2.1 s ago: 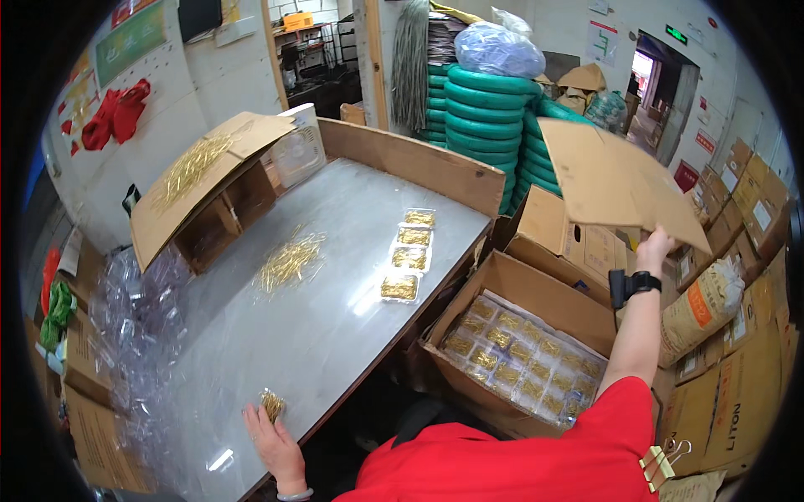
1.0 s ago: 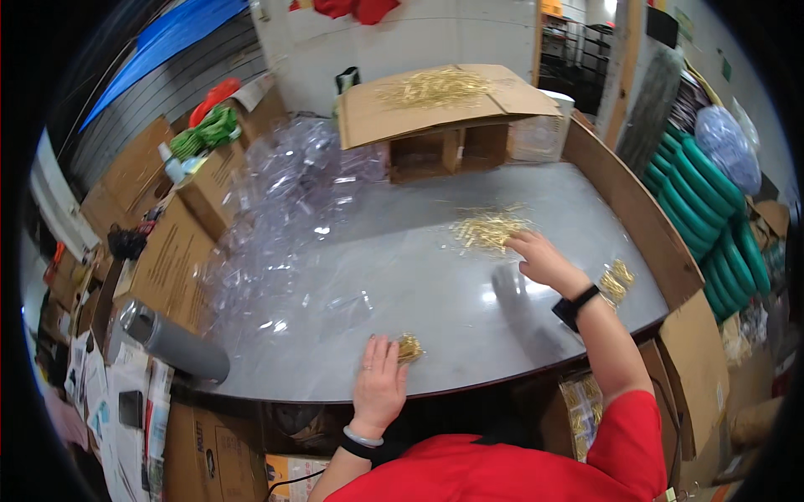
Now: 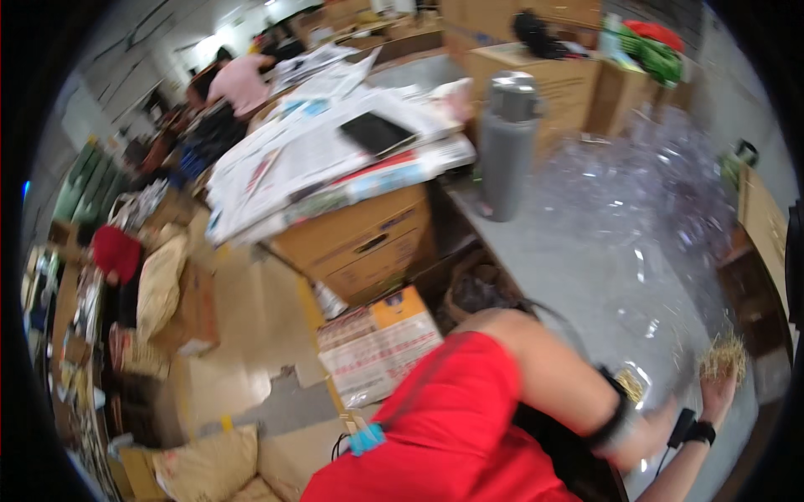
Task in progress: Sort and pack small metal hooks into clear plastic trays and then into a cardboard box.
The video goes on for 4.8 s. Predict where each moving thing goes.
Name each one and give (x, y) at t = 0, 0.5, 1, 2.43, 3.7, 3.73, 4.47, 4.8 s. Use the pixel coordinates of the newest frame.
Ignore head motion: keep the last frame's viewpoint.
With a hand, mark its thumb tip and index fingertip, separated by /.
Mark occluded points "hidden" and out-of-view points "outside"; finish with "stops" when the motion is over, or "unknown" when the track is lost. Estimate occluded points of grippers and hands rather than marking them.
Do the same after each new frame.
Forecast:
large bunch of gold hooks: (722, 359) (739, 365) (740, 384) (718, 394) (723, 412) stops
left hand: (636, 440)/(646, 427) outside/(601, 499) (601, 408)/(632, 384) (603, 397)/(630, 371) (608, 400)/(633, 374) (608, 400)/(633, 374) (605, 396)/(633, 366) (593, 440)/(615, 432)
right hand: (742, 390)/(738, 377) (740, 387)/(737, 380) (747, 389)/(745, 378) (747, 410)/(750, 402) (671, 421)/(688, 411) (664, 418)/(686, 406) (630, 437)/(648, 428) (632, 439)/(654, 428)

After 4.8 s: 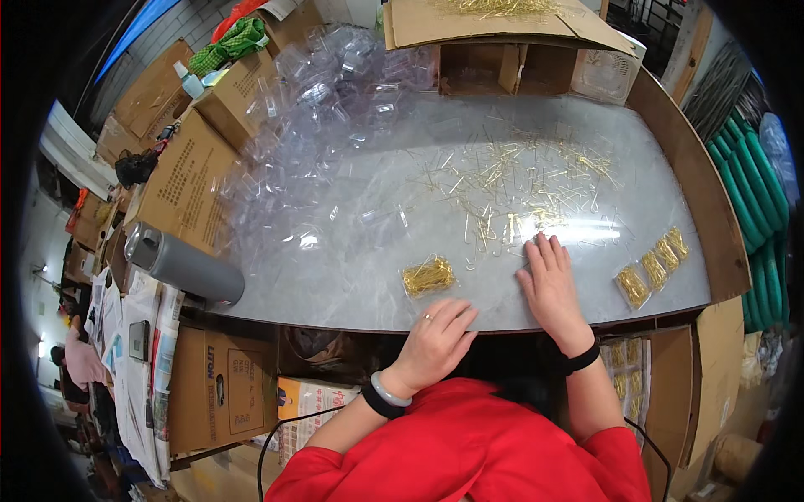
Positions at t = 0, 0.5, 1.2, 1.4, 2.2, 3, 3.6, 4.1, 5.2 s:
small bunch of gold hooks: hidden (504, 289) (478, 302) (479, 298) (488, 307) (495, 312) (486, 304) (478, 303) (472, 299)
left hand: (469, 335)/(472, 312) (486, 320)/(490, 290) (472, 316)/(464, 279) (476, 316)/(474, 280) (480, 322)/(483, 289) (478, 319)/(483, 293) (476, 317)/(487, 287) (469, 313)/(478, 277) (465, 320)/(468, 284)
right hand: (513, 283)/(518, 253) (522, 300)/(522, 285) (498, 316)/(489, 291) (496, 314)/(486, 292) (496, 309)/(494, 292) (505, 308)/(511, 274) (491, 320)/(492, 278) (475, 333)/(477, 317) (500, 317)/(481, 297)

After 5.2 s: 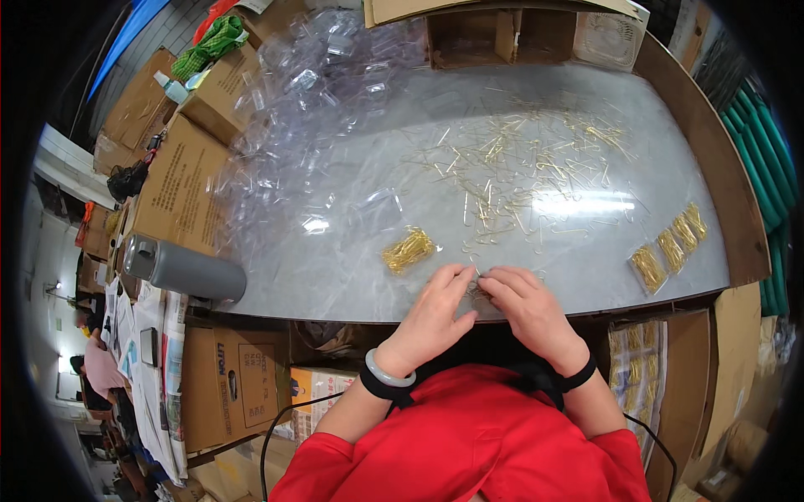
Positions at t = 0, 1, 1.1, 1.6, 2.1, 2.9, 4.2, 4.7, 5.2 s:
small bunch of gold hooks: (476, 286) (480, 286) (479, 285) (498, 290) (494, 282) (494, 286) (477, 288) (482, 285) (455, 337)
clear plastic tray of gold hooks: (408, 250) (408, 250) (408, 250) (408, 250) (408, 250) (408, 250) (412, 248) (420, 324) (455, 346)
left hand: (470, 308)/(471, 270) (472, 308)/(470, 278) (474, 310)/(466, 273) (484, 303)/(480, 275) (482, 301)/(479, 273) (484, 303)/(484, 278) (386, 266)/(388, 268) (390, 332)/(396, 336) (435, 350)/(440, 354)
right hand: (507, 304)/(485, 283) (496, 297)/(491, 273) (497, 297)/(493, 272) (513, 338)/(515, 309) (494, 320)/(503, 300) (507, 299)/(507, 270) (496, 294)/(490, 283) (497, 295)/(493, 279) (480, 337)/(469, 325)

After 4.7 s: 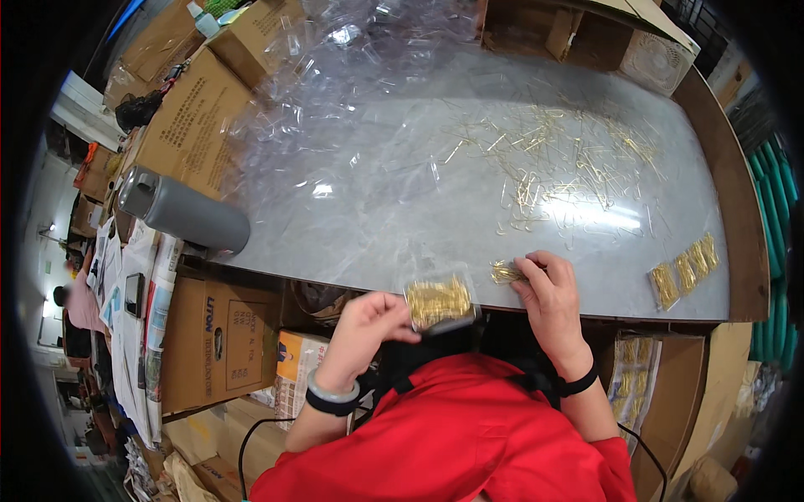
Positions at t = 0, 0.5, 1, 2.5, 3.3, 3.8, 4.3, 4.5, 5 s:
small bunch of gold hooks: (506, 271) (472, 321) (480, 294) hidden hidden hidden hidden hidden hidden
clear plastic tray of gold hooks: (440, 302) (469, 330) (480, 301) (507, 275) (627, 292) (632, 296) (622, 284) (624, 284) (616, 267)
left hand: (404, 307)/(410, 312) (446, 331)/(450, 336) (462, 303)/(463, 304) (485, 294)/(494, 258) (511, 302)/(522, 252) (508, 303)/(522, 260) (491, 297)/(509, 263) (486, 288)/(503, 257) (483, 271)/(495, 243)
right hand: (520, 284)/(519, 266) (496, 324)/(488, 310) (501, 298)/(497, 286) (519, 276)/(528, 240) (643, 310)/(663, 301) (656, 309)/(655, 307) (647, 291)/(636, 295) (644, 289)/(632, 296) (639, 278)/(624, 279)

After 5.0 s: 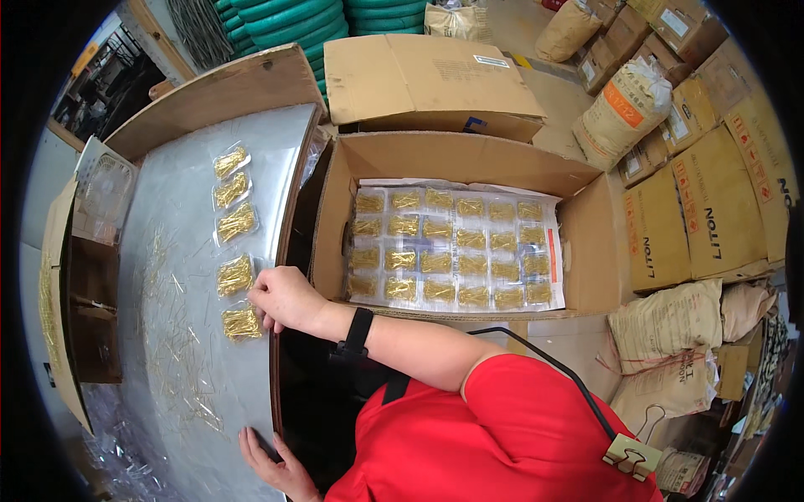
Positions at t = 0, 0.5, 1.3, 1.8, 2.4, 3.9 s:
clear plastic tray of gold hooks: (242, 323) (267, 342) (325, 398) (376, 391) (432, 361) (395, 375)
clear plastic tray of gold hooks: (235, 275) (234, 311) (267, 383) (329, 372) (455, 272) (561, 231)
left hand: (270, 439)/(247, 429) (277, 420)/(254, 405) (269, 380)/(285, 359) (318, 366)/(336, 345) (383, 322)/(411, 311) (340, 347)/(365, 343)
right hand: (251, 290)/(257, 302) (270, 309)/(278, 316) (320, 362)/(331, 363) (359, 309)/(361, 312) (469, 243)/(469, 245) (556, 212)/(556, 213)

